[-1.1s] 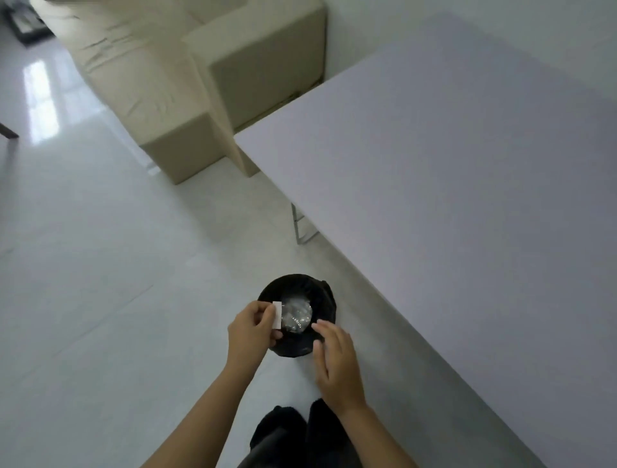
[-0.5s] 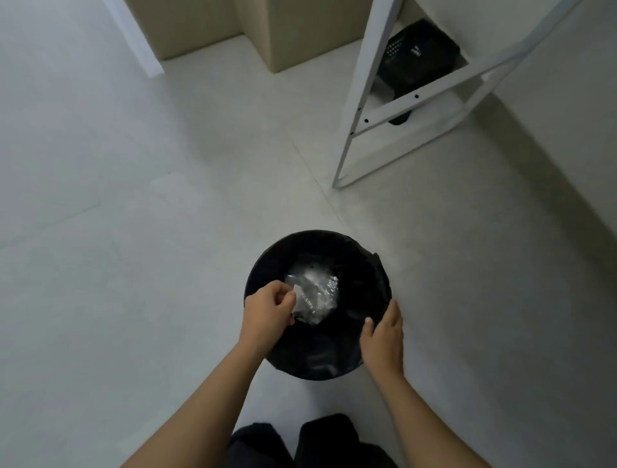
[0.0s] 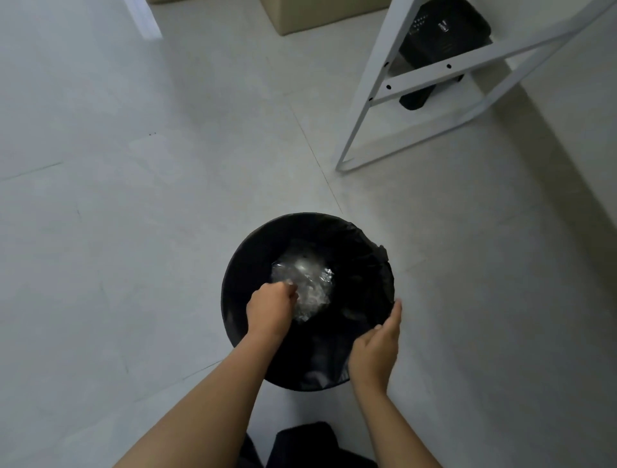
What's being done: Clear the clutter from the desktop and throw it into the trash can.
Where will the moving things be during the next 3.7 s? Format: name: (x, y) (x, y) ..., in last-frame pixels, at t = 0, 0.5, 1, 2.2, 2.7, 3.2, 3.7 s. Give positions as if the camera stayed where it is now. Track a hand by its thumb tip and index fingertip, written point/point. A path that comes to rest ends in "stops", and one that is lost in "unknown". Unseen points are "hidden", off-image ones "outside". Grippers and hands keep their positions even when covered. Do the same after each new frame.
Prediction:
left hand: (292, 289)/(292, 294) (261, 264)/(265, 299) unknown
right hand: (376, 328)/(401, 297) (399, 328)/(429, 276) unknown

